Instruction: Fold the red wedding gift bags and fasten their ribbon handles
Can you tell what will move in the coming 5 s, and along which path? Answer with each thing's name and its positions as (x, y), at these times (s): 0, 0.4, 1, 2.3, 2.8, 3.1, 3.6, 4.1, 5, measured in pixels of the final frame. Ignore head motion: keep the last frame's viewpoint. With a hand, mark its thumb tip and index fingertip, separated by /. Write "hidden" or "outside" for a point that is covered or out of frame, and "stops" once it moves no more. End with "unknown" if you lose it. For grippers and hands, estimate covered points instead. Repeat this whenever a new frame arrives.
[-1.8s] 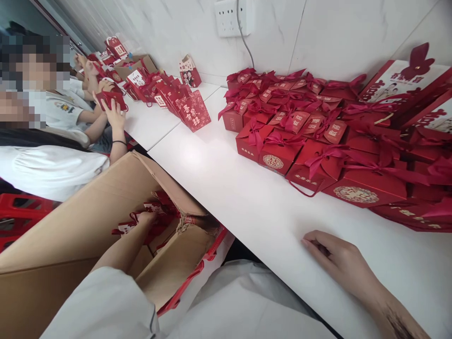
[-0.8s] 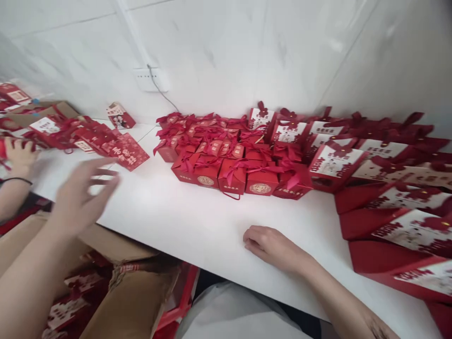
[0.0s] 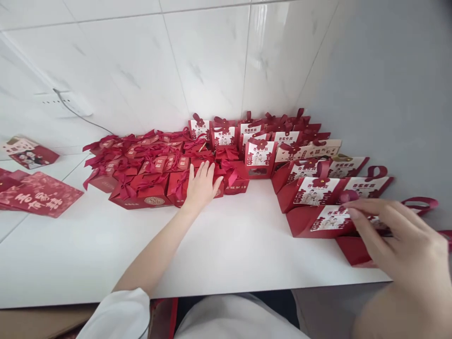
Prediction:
red gift bag with white couple panel and ribbon handle: (323, 220) (323, 220) (261, 219) (239, 199) stops
left hand: (221, 178)/(214, 165) (225, 184)/(219, 168) (230, 234)/(235, 198) (223, 203)/(226, 192) (230, 211)/(226, 195) (229, 209)/(227, 193) (227, 206)/(227, 191) (225, 200)/(226, 189) (225, 204)/(226, 190)
right hand: (351, 214)/(348, 206) (360, 213)/(352, 195) (261, 206)/(261, 197) (244, 204)/(240, 191) (239, 181)/(242, 165) (232, 173)/(234, 171) (231, 181)/(237, 180) (233, 172)/(241, 180) (242, 179)/(243, 182)

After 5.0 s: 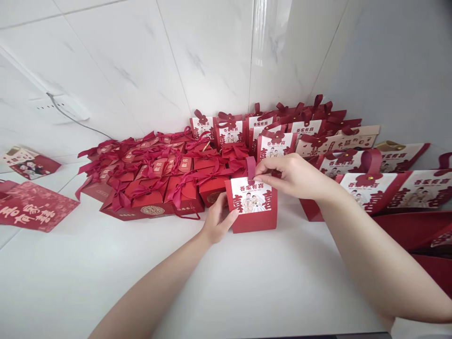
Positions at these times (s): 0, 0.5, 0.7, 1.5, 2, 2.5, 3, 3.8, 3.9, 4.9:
red gift bag with white couple panel and ribbon handle: (252, 203) (252, 204) (251, 203) (252, 203) (250, 203) (252, 203) (252, 203) (267, 227) (281, 228) (265, 223)
left hand: (237, 211)/(236, 194) (236, 211)/(236, 194) (236, 211)/(236, 193) (241, 216)/(235, 193) (240, 211)/(236, 193) (241, 213)/(236, 194) (241, 214)/(236, 195) (215, 212)/(235, 210) (221, 208)/(235, 206) (253, 238)/(248, 204)
right hand: (258, 179)/(260, 183) (251, 182)/(252, 184) (247, 183)/(249, 183) (244, 180)/(255, 185) (246, 163)/(255, 173) (245, 165)/(253, 172) (254, 180)/(257, 181) (283, 192)/(283, 190) (291, 189)/(301, 186) (272, 178)/(260, 176)

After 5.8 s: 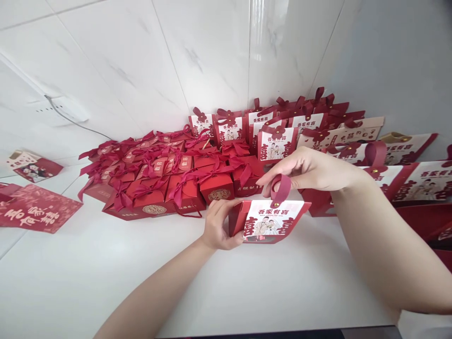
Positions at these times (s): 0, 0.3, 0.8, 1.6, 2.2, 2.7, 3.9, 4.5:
red gift bag with white couple panel and ribbon handle: (267, 220) (265, 214) (265, 217) (246, 210) (246, 215) (242, 219) (239, 222) (240, 225)
left hand: (247, 233)/(242, 203) (244, 226)/(239, 202) (240, 205)/(246, 196) (214, 202)/(233, 187) (238, 195)/(242, 198) (239, 188)/(222, 210) (237, 190)/(215, 214) (237, 192)/(211, 209)
right hand: (276, 189)/(259, 186) (272, 178)/(256, 178) (272, 197)/(273, 189) (251, 177)/(252, 175) (256, 190)/(258, 197) (247, 192)/(247, 198) (247, 196)/(247, 200) (244, 197)/(250, 200)

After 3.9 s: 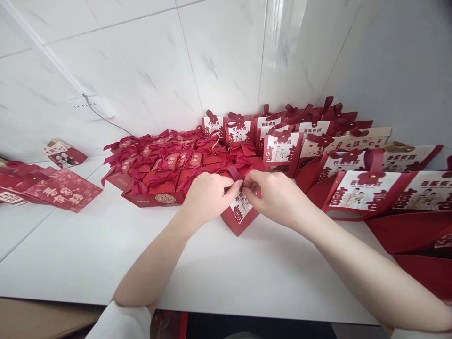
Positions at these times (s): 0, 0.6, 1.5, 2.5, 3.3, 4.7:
left hand: (240, 182)/(220, 200) (241, 184)/(217, 196) (239, 186)/(226, 199) (241, 188)/(239, 194) (243, 191)/(240, 194) (244, 194)/(245, 192)
right hand: (249, 189)/(249, 192) (247, 189)/(252, 192) (252, 190)/(252, 193) (245, 184)/(253, 185) (252, 177)/(263, 184) (251, 173)/(248, 174)

